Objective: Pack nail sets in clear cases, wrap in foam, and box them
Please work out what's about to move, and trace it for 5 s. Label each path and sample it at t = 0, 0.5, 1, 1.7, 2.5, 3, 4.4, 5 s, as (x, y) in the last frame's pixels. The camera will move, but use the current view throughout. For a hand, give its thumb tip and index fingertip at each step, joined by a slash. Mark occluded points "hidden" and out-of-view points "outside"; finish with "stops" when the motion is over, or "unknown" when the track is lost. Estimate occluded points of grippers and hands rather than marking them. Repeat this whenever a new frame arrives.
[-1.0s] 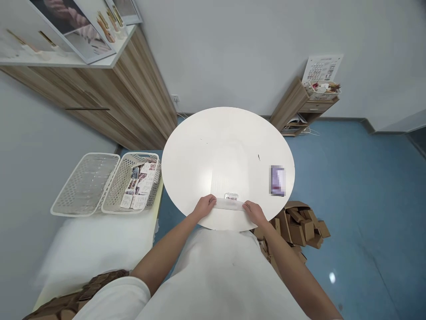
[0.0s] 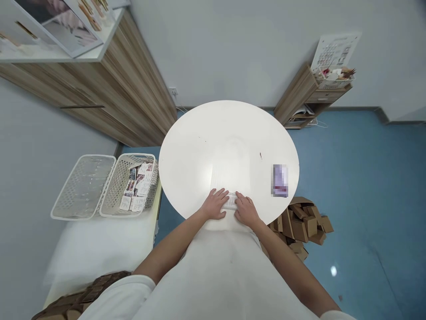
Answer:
white foam wrapping sheet: (230, 185) (226, 196) (228, 194) (224, 191) (226, 196) (223, 200) (223, 192) (220, 192)
left hand: (225, 213)/(231, 199) (224, 226)/(228, 214) (225, 211)/(226, 209) (212, 200)/(210, 203) (222, 218)/(224, 203) (213, 210)/(212, 209) (224, 225)/(231, 207) (227, 223)/(226, 201)
right hand: (238, 211)/(234, 205) (234, 226)/(232, 217) (235, 211)/(234, 208) (240, 198)/(238, 200) (231, 218)/(230, 206) (236, 211)/(235, 207) (236, 206)/(240, 198) (231, 206)/(228, 200)

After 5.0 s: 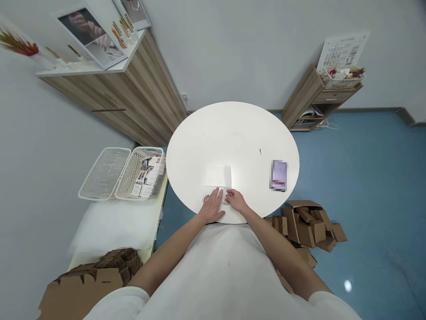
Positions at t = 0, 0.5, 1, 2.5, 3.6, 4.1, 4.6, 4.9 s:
white foam wrapping sheet: (218, 184) (216, 187) (208, 186) (214, 185) (214, 186) (213, 188) (212, 190) (211, 191)
left hand: (224, 212)/(224, 192) (213, 209)/(214, 192) (200, 193)/(197, 191) (210, 203)/(215, 189) (208, 190)/(206, 188) (208, 191)/(204, 189) (208, 196)/(204, 196) (207, 199)/(203, 197)
right hand: (228, 197)/(226, 192) (226, 201)/(225, 188) (215, 203)/(216, 189) (211, 208)/(213, 188) (217, 186)/(222, 187) (213, 198)/(223, 185) (218, 216)/(213, 198) (219, 217)/(214, 198)

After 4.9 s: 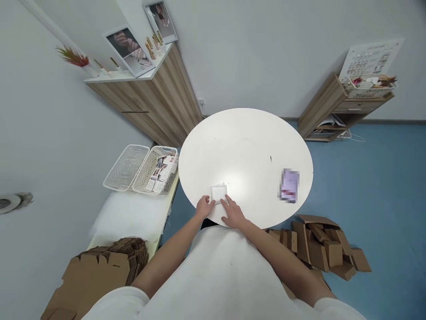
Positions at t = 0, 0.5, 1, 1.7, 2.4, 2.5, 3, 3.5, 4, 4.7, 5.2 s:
white foam wrapping sheet: (218, 193) (219, 193) (203, 180) (188, 167) stops
brown cardboard mailer box: (87, 283) (87, 283) (87, 283) (87, 283) (87, 283) (87, 283) (87, 283) (97, 290) (88, 297) (77, 303) (83, 292)
left hand: (214, 200)/(210, 197) (212, 198)/(207, 199) (199, 193)/(194, 180) (185, 181)/(184, 169) (189, 206)/(190, 197) (188, 216)/(190, 208) (138, 267)/(135, 257) (123, 304)/(118, 295) (109, 307)/(120, 301) outside outside
right hand: (224, 219)/(221, 200) (222, 205)/(227, 190) (203, 191)/(209, 181) (186, 178)/(193, 166) (192, 203)/(198, 189) (189, 209)/(192, 197) (153, 248)/(152, 243) (131, 277)/(126, 267) (111, 282)/(106, 273) (92, 281)/(104, 260) (94, 277)/(100, 263)

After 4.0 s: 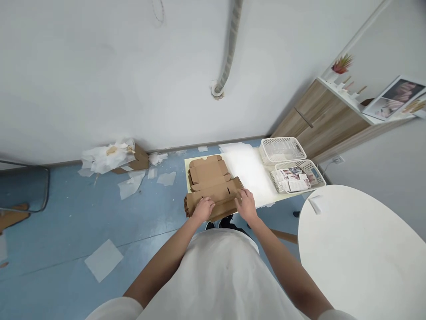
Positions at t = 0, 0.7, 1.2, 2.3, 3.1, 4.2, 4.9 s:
brown cardboard mailer box: (213, 184) (215, 183) (224, 184) (299, 216) (347, 271) (345, 267) (335, 260)
left hand: (215, 204)/(216, 208) (208, 207)/(211, 208) (203, 200)/(189, 186) (272, 209)/(269, 203) (325, 242)/(323, 231) (315, 259)/(321, 263) (314, 257)/(331, 252)
right hand: (236, 200)/(235, 191) (239, 190)/(242, 184) (253, 196)/(252, 189) (334, 259)/(326, 255) outside/(362, 309) (369, 304)/(373, 308) (362, 288)/(352, 284)

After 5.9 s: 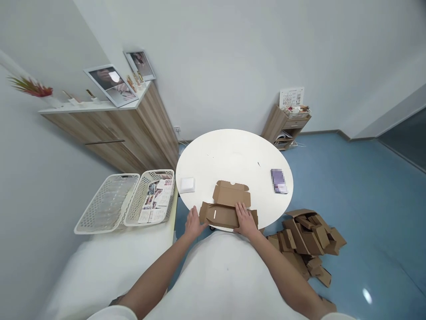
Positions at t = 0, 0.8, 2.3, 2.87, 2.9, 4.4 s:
left hand: (207, 222)/(197, 206) (215, 217)/(215, 211) (212, 218)/(212, 212) (219, 230)/(217, 201) (219, 230)/(217, 201) (223, 230)/(216, 201)
right hand: (235, 231)/(235, 204) (234, 231)/(234, 202) (229, 235)/(233, 203) (230, 231)/(232, 203) (231, 231)/(233, 203) (240, 216)/(242, 216)

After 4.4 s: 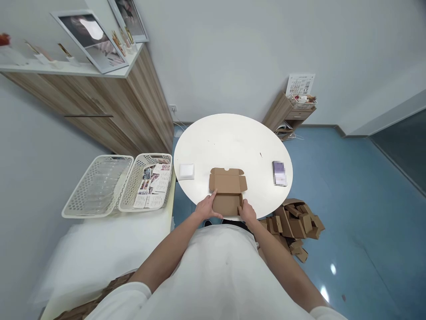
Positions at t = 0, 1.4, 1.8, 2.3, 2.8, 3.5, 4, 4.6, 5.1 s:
white foam wrapping sheet: (186, 172) (186, 172) (186, 172) (186, 172) (186, 172) (187, 172) (202, 183) (241, 181) (240, 186)
brown cardboard mailer box: (228, 193) (240, 174) stops
left hand: (223, 220)/(217, 191) (230, 186)/(225, 184) (232, 185)/(226, 183) (228, 186)/(224, 185) (187, 182)/(179, 178) (185, 180)/(182, 176) (196, 187)/(195, 186) (237, 187)/(236, 182) (241, 197)/(239, 191)
right hand: (239, 207)/(241, 206) (254, 191)/(251, 189) (255, 192)/(252, 189) (261, 190)/(261, 188) (206, 183)/(206, 181) (190, 176)/(193, 173) (207, 184)/(209, 184) (248, 189)/(246, 184) (242, 196)/(242, 189)

